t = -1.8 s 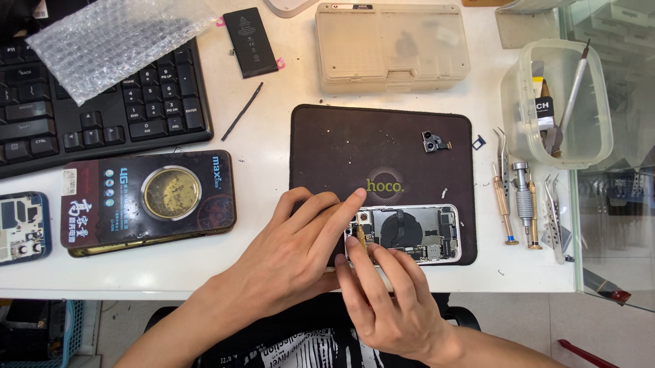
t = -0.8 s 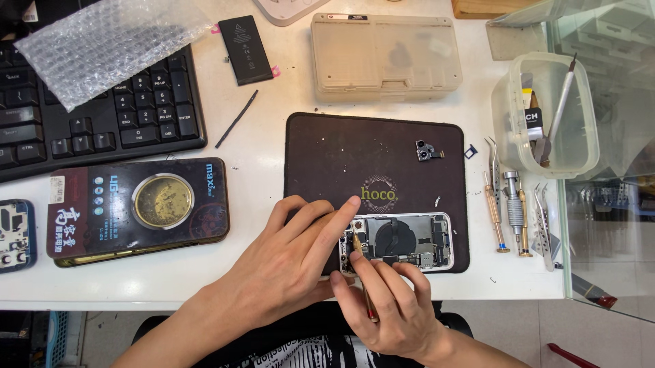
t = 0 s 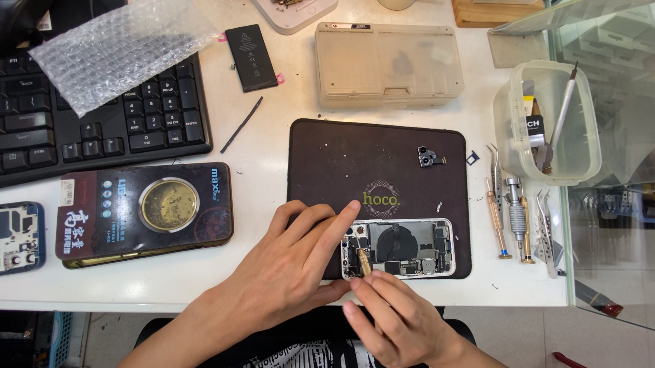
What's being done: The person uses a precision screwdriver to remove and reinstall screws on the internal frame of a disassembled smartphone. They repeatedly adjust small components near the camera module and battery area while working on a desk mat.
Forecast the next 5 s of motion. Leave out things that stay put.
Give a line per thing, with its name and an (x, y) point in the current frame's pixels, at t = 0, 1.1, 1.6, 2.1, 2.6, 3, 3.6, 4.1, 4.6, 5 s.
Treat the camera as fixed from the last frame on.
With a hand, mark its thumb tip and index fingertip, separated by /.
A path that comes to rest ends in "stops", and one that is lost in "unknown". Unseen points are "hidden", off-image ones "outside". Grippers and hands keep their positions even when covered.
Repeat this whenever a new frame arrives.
gold screwdriver with red cap: (368, 276) (460, 267) (410, 265) (401, 266) (405, 264) (410, 263) (541, 270) (488, 211) (487, 218) (487, 218)
rose-gold screwdriver with blue cap: (496, 218) (496, 218) (496, 218) (496, 218) (496, 218) (496, 218) (496, 218) (500, 211) (504, 204) (502, 240)
left hand: (348, 289)/(351, 202) (326, 220)/(327, 204) (360, 279)/(358, 223) (359, 288)/(362, 206) (357, 287)/(376, 241) (354, 282)/(373, 252) (358, 286)/(375, 252) (357, 287)/(373, 255) stops
right hand: (357, 297)/(351, 299) (472, 271)/(485, 246) (417, 284)/(433, 266) (407, 290)/(419, 278) (412, 285)/(427, 270) (416, 280)/(432, 264) (553, 273)/(583, 256) (473, 201)/(484, 180) (509, 219)/(517, 208) (502, 247)/(510, 228)

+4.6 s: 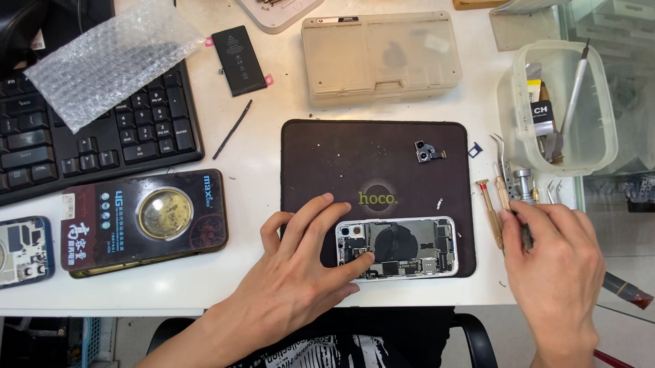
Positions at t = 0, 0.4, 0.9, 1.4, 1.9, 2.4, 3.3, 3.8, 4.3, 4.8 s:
rose-gold screwdriver with blue cap: (506, 202) (501, 242) (429, 199) (374, 212) (414, 242) (399, 261) (403, 261) (402, 260) (413, 271) (404, 268)
right hand: (510, 219)/(518, 207) (501, 251)/(509, 230) (431, 205)/(427, 193) (371, 220)/(373, 183) (416, 242)/(429, 187) (405, 260)/(421, 213) (410, 260)/(428, 213) (407, 260)/(426, 216) (420, 268)/(460, 226) (399, 268)/(424, 247)

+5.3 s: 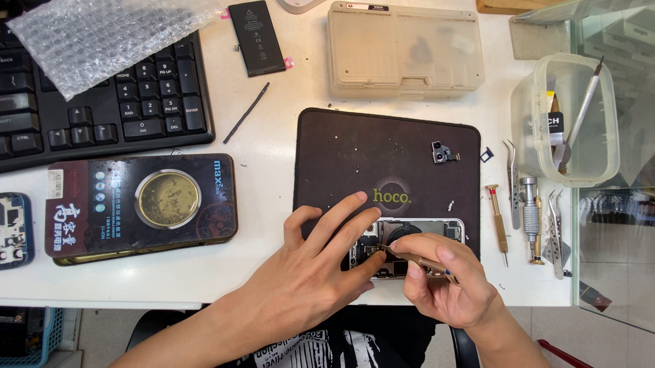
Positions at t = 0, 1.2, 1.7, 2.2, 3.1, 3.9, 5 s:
rose-gold screwdriver with blue cap: (418, 261) (397, 255) (394, 259) (396, 258) (394, 259) (418, 255) (402, 273)
left hand: (368, 294)/(377, 260) (366, 294)/(373, 264) (363, 293)/(370, 265) (361, 294)/(371, 262) (364, 294)/(369, 262) (361, 292)/(376, 242) (363, 300)/(355, 222)
right hand: (410, 263)/(441, 238) (400, 260)/(403, 236) (401, 268)/(400, 251) (386, 266)/(404, 243) (392, 262)/(401, 244) (408, 261)/(396, 230) (397, 278)/(383, 238)

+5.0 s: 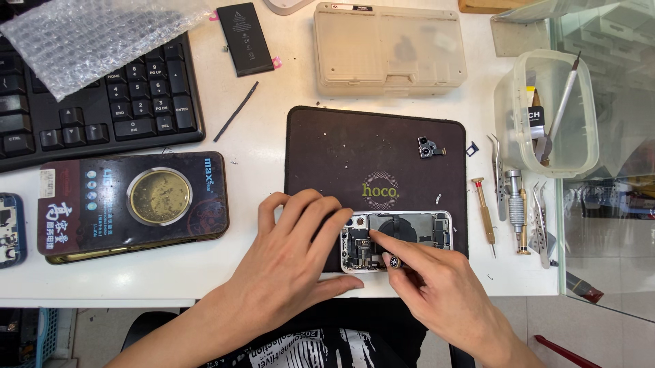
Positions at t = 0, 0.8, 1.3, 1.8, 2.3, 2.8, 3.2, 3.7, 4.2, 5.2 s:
rose-gold screwdriver with blue cap: (395, 263) (391, 263) (392, 260) (397, 259) (397, 265) (395, 266) (376, 278) (377, 286) (372, 285) hidden
left hand: (356, 291)/(345, 213) (360, 284)/(351, 218) (360, 284)/(355, 218) (349, 284)/(357, 268) (361, 273)/(353, 239) (362, 283)/(356, 254) (353, 277)/(340, 224) (350, 281)/(350, 232) (349, 279)/(345, 220) (349, 279)/(343, 223)
right hand: (390, 268)/(375, 229) (386, 268)/(372, 228) (387, 266)/(373, 229) (391, 267)/(371, 225) (388, 267)/(373, 230) (390, 268)/(378, 227) (372, 282)/(355, 241) (377, 294)/(361, 246) (372, 279)/(357, 241) (381, 289)/(364, 258)

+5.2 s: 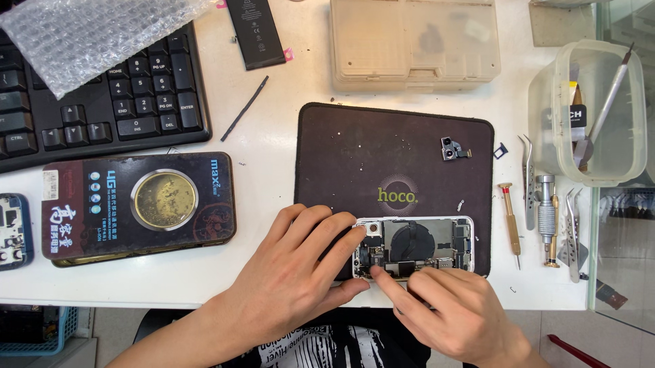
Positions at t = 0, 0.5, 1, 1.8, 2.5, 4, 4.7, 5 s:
rose-gold screwdriver with blue cap: hidden hidden hidden hidden hidden (517, 266) (525, 258) (544, 272)
left hand: (362, 291)/(359, 233) (361, 291)/(360, 233) (359, 291)/(361, 230) (360, 292)/(360, 227) (362, 293)/(360, 225) (363, 311)/(357, 219) (357, 285)/(355, 226) (370, 305)/(366, 217)
right hand: (395, 300)/(379, 268) (390, 285)/(372, 261) (386, 282)/(371, 259) (384, 285)/(367, 253) (391, 290)/(376, 257) (509, 239)/(516, 222) (519, 233)/(524, 217) (537, 245)/(543, 231)

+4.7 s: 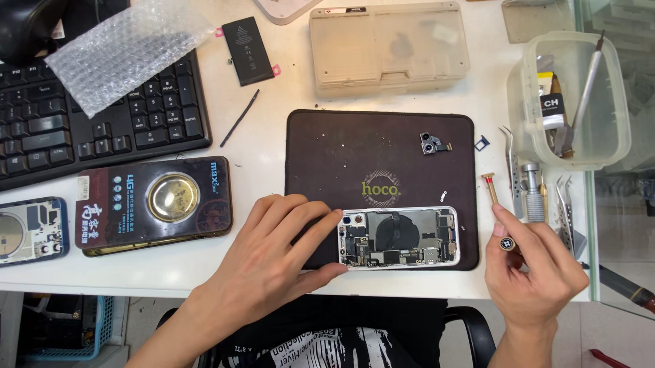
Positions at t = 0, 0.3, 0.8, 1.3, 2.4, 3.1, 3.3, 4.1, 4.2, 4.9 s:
rose-gold screwdriver with blue cap: (509, 246) (531, 261) (397, 265) (383, 255) (383, 253) (382, 257) (382, 255) (382, 263) stops
left hand: (338, 272)/(331, 216) (350, 290)/(339, 206) (347, 283)/(342, 206) (346, 282)/(346, 211) (349, 278)/(345, 216) stops
right hand: (502, 223)/(503, 205) (523, 234)/(526, 219) (391, 258)/(384, 234) (382, 248)/(370, 219) (387, 251)/(371, 220) (384, 253)/(369, 222) (383, 253)/(369, 221) (382, 257)/(370, 225) (383, 255)/(369, 225) (378, 252)/(367, 223)

